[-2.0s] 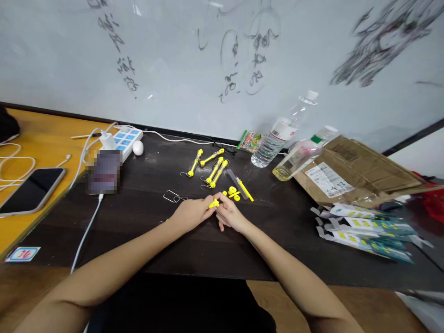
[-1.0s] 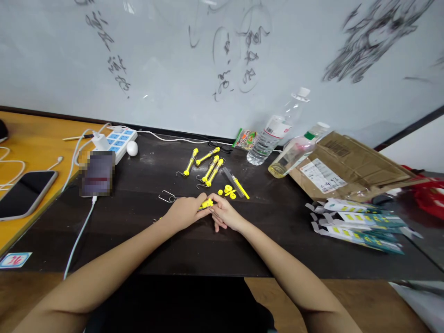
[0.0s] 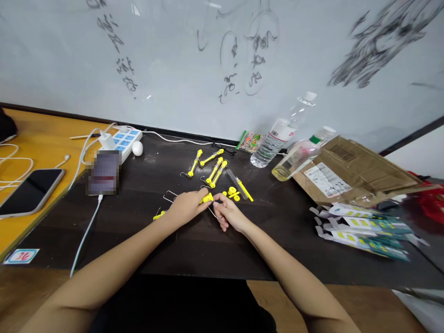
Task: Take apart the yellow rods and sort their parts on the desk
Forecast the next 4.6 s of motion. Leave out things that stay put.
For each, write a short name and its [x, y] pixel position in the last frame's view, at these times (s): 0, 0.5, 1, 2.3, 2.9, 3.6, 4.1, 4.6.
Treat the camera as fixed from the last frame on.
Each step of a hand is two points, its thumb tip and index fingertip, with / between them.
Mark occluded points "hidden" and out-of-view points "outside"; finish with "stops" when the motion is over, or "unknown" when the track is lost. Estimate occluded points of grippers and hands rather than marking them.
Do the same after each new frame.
yellow spring-scale rod: [180, 208] [181, 205] [182, 223] [185, 212] [189, 205] [184, 209] [178, 211] [178, 211]
metal loop handle: [213, 212] [212, 206] [212, 201] hidden [176, 194] stops
yellow end cap: [209, 198] [206, 194] [213, 223] [217, 202] [219, 198] [222, 198] [219, 206] [221, 206]
clear plastic tube: [200, 202] [199, 212] [199, 223] [199, 207] [205, 201] [202, 206] stops
metal wire hook: hidden hidden [158, 215] hidden [159, 205] [157, 207] stops
left hand: [253, 197]/[247, 194] [247, 194]/[246, 188] [254, 200]/[251, 195] [242, 183]/[242, 178] [251, 202]/[260, 192] [248, 203]/[257, 195] [246, 206]/[252, 198] [246, 207]/[252, 198]
right hand: [255, 198]/[256, 196] [258, 197]/[257, 195] [259, 200]/[256, 192] [257, 202]/[260, 194] [262, 195]/[263, 192] [268, 190]/[266, 189] [260, 202]/[259, 198] [261, 201]/[260, 201]

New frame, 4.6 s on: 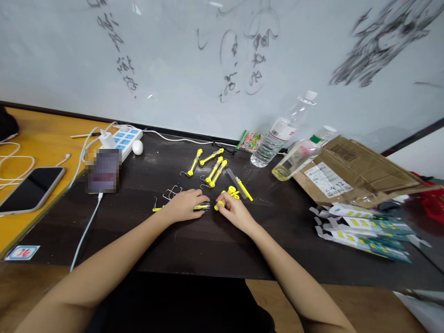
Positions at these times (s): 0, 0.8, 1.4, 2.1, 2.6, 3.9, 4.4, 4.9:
left hand: [245, 205]/[251, 197] [255, 201]/[252, 201] [265, 233]/[259, 227] [265, 235]/[259, 227] [267, 234]/[261, 226] [258, 199]/[254, 194] [254, 194]/[253, 194] [256, 198]/[256, 199]
right hand: [260, 200]/[260, 200] [261, 199]/[263, 193] [267, 188]/[264, 189] [262, 191]/[259, 192] [264, 189]/[262, 189] [265, 189]/[264, 188] [270, 186]/[269, 186] [260, 200]/[258, 198]

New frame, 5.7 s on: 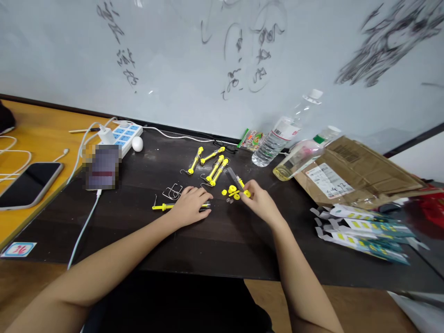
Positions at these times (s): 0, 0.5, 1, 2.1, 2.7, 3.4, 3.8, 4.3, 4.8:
yellow spring-scale rod: [171, 207] [171, 207] [171, 207] [190, 201] [202, 199] [203, 200] [202, 196] stops
yellow end cap: [247, 194] [226, 187] stops
clear plastic tube: [205, 206] [205, 206] [205, 206] [210, 200] [226, 191] [234, 187] [271, 172] [247, 175] [241, 176]
metal wire hook: [155, 200] [155, 200] [155, 200] [160, 200] hidden hidden [170, 204] stops
left hand: [251, 203]/[254, 195] [246, 201]/[249, 198] [245, 201]/[246, 198] [254, 199]/[256, 194] [255, 197]/[257, 193] [255, 198]/[254, 192] [251, 195]/[252, 193] stops
right hand: [283, 189]/[285, 186] [271, 183]/[265, 178] [272, 185]/[266, 175] [262, 197]/[263, 193] [285, 178]/[284, 180] [273, 185]/[267, 182] [311, 169]/[309, 171] [295, 181]/[294, 174] [294, 182]/[291, 175]

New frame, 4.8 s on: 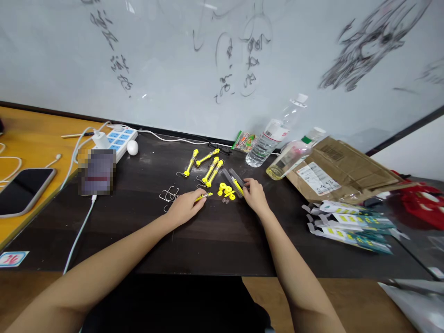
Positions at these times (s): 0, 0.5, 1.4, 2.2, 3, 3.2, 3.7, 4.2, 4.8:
short yellow screw piece: [210, 194] [213, 198] [216, 198] [213, 201] [217, 209] [212, 202] [213, 201] [213, 201] [218, 204]
left hand: [247, 193]/[249, 192] [251, 196]/[253, 193] [251, 197]/[255, 189] [251, 196]/[252, 198] [251, 199]/[254, 199] [248, 194]/[250, 195] stops
right hand: [288, 182]/[286, 176] [285, 178]/[280, 174] [261, 192]/[259, 194] [258, 198]/[256, 198] [258, 195]/[258, 203] [257, 198]/[256, 193] [256, 197]/[258, 200] [256, 195]/[261, 200] [257, 194]/[262, 199]

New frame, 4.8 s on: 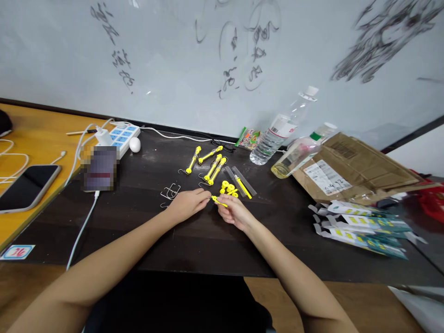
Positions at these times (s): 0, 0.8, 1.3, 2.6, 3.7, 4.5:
yellow spring-scale rod: [198, 199] [199, 197] [199, 199] [216, 195] [201, 201] [202, 195]
short yellow screw piece: [219, 202] [236, 191] [232, 189] hidden hidden hidden
metal wire hook: [163, 204] hidden hidden hidden [203, 215] [213, 197]
left hand: [250, 195]/[251, 194] [251, 192]/[254, 190] [246, 195]/[253, 190] [252, 199]/[256, 188] [247, 181]/[248, 184] [250, 190]/[246, 192]
right hand: [259, 193]/[264, 197] [276, 185]/[276, 186] [274, 185]/[272, 184] [274, 182]/[276, 183] [249, 210]/[247, 198] [257, 196]/[260, 201]

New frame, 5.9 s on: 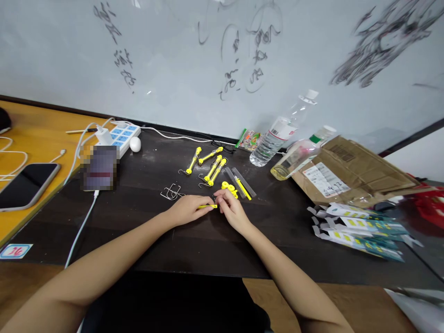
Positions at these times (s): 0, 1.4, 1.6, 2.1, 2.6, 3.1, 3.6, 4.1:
left hand: [255, 203]/[257, 205] [251, 200]/[252, 198] [250, 198]/[252, 186] [252, 199]/[254, 187] [251, 201]/[252, 204] stops
right hand: [262, 193]/[257, 192] [258, 196]/[260, 202] [256, 197]/[259, 204] [253, 197]/[256, 207] [253, 200]/[256, 208] [251, 203]/[262, 209] [253, 197]/[255, 209] [253, 199]/[256, 212]

